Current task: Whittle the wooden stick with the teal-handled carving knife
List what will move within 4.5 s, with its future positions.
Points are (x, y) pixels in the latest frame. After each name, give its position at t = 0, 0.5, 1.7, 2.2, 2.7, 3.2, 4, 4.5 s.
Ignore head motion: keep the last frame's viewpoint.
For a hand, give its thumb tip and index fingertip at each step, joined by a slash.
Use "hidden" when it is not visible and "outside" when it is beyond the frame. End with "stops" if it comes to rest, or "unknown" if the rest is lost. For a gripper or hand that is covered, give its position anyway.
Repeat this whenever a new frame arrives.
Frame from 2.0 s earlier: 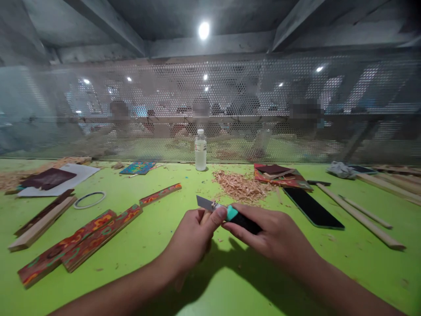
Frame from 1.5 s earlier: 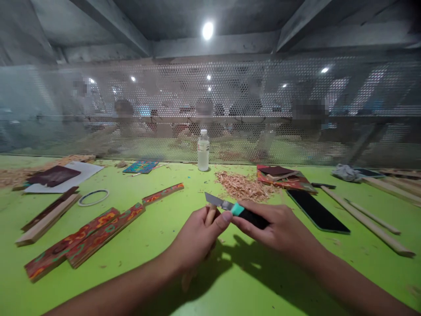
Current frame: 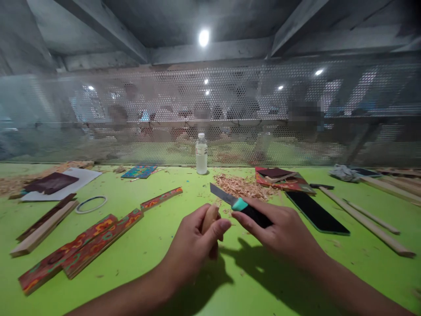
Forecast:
teal and black carving knife: (239, 205) (236, 221) (234, 220) (233, 219) (241, 207) (242, 213) (236, 222) (235, 218)
left hand: (230, 217)/(216, 232) (235, 223)/(219, 234) (228, 215)/(222, 223) (228, 213)/(217, 228) (228, 214)/(213, 230) (235, 222)/(226, 227) (242, 227)/(222, 236) (232, 212)/(216, 236)
right hand: (236, 215)/(236, 210) (236, 232)/(233, 224) (232, 230)/(232, 225) (230, 230)/(231, 221) (238, 217)/(238, 209) (238, 224)/(236, 216) (237, 235)/(234, 230) (235, 227)/(232, 212)

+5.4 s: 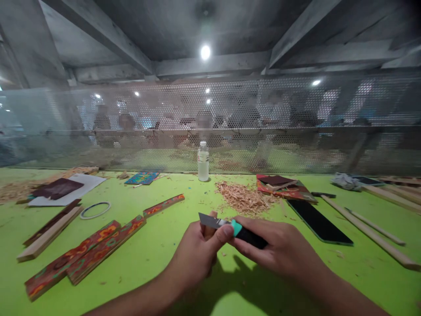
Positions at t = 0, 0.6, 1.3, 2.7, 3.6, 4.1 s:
teal and black carving knife: (235, 228) (242, 218) (236, 224) (240, 217) (236, 229) (239, 217)
left hand: (238, 225)/(225, 240) (228, 218)/(221, 235) (229, 220)/(220, 243) (228, 219)/(216, 243) (229, 227)/(230, 219) (227, 219)/(218, 238)
right hand: (234, 238)/(233, 229) (240, 227)/(239, 220) (235, 234)/(235, 223) (240, 228)/(237, 211) (235, 242)/(232, 226) (238, 227)/(237, 213)

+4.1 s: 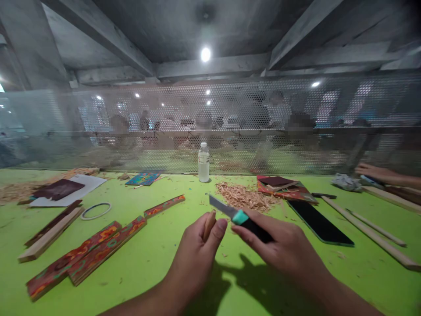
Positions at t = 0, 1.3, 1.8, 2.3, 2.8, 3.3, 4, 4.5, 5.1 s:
teal and black carving knife: (239, 218) (239, 231) (235, 225) (245, 208) (244, 210) (237, 228) (235, 220) (236, 229) (235, 227)
wooden stick with tapered tip: (208, 228) (212, 240) (208, 233) (209, 223) (206, 258) (203, 261) (199, 258) (202, 256) (201, 250)
left hand: (228, 220)/(219, 239) (236, 231)/(225, 242) (231, 221)/(222, 236) (225, 213)/(220, 227) (231, 216)/(229, 227) (239, 229)/(222, 232) (233, 220)/(216, 240) (235, 226)/(226, 225) (232, 221)/(217, 237)
right hand: (239, 228)/(237, 214) (237, 244)/(236, 237) (233, 236)/(232, 221) (243, 218)/(241, 214) (241, 220)/(239, 216) (236, 239)/(240, 240) (236, 231)/(235, 222) (236, 239)/(239, 238) (232, 238)/(232, 228)

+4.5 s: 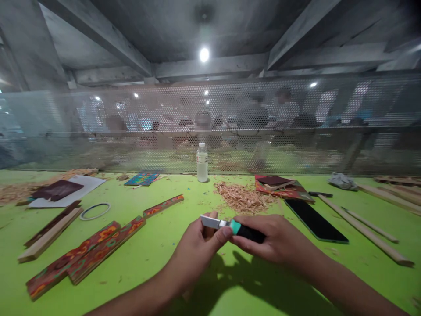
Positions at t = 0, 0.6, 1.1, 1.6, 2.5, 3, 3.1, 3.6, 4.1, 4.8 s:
teal and black carving knife: (234, 227) (232, 225) (237, 219) (234, 227) (234, 231) (231, 230) (230, 228) (232, 228) (229, 228) (230, 235)
wooden stick with tapered tip: (199, 255) (199, 248) (197, 258) (203, 255) (205, 256) (199, 251) (198, 251) (198, 260) (198, 260) (200, 265)
left hand: (232, 224)/(224, 223) (229, 220)/(215, 235) (230, 218)/(212, 235) (244, 235)/(220, 244) (240, 231)/(235, 233) (232, 228)/(224, 239) (229, 225)/(220, 239) (230, 223)/(215, 241) (231, 220)/(214, 241) (236, 229)/(216, 248)
right hand: (233, 237)/(236, 236) (229, 236)/(230, 226) (235, 228)/(235, 223) (235, 238)/(232, 232) (236, 242)/(234, 242) (231, 240)/(229, 231) (228, 239)/(228, 229) (232, 238)/(229, 231) (229, 238)/(226, 225) (232, 244)/(226, 239)

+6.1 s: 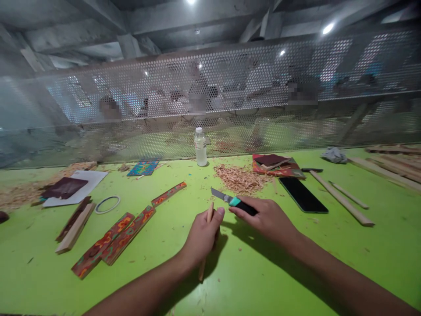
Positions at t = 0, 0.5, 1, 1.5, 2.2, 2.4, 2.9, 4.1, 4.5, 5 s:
teal and black carving knife: (234, 202) (231, 215) (236, 201) (230, 214) (233, 217) (231, 216) (239, 196) (228, 213) (235, 197) (231, 212)
left hand: (225, 206)/(217, 224) (234, 215)/(223, 227) (228, 208)/(217, 225) (233, 214)/(223, 227) (237, 221)/(223, 229) (237, 219)/(220, 230) (232, 212)/(221, 226) (227, 207)/(216, 225) (223, 204)/(215, 220) (232, 213)/(221, 224)
right hand: (232, 210)/(232, 204) (232, 223)/(231, 222) (233, 209)/(232, 203) (231, 223)/(229, 220) (234, 225)/(228, 217) (235, 223)/(227, 213) (237, 204)/(235, 198) (226, 221)/(226, 215) (232, 205)/(232, 205) (230, 220)/(230, 219)

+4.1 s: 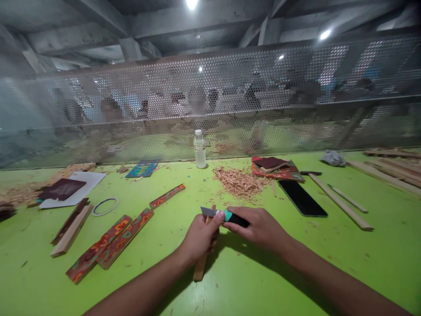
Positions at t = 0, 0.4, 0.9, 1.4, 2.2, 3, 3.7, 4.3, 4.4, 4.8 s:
teal and black carving knife: (227, 216) (234, 200) (229, 215) (227, 213) (225, 214) (228, 217) (230, 207) (229, 217) (228, 220) (225, 216)
left hand: (226, 210)/(214, 228) (221, 207)/(213, 223) (231, 216)/(219, 228) (228, 210)/(216, 225) (227, 210)/(215, 227) (232, 217)/(219, 227) (227, 211)/(217, 226) (229, 216)/(221, 230) (230, 217)/(222, 230) (225, 212)/(219, 229)
right hand: (225, 224)/(225, 218) (230, 208)/(231, 208) (229, 224)/(228, 222) (226, 220)/(225, 214) (224, 222)/(225, 221) (228, 227)/(229, 225) (227, 214)/(226, 212) (228, 227)/(229, 225) (226, 229)/(227, 226) (223, 226)/(225, 222)

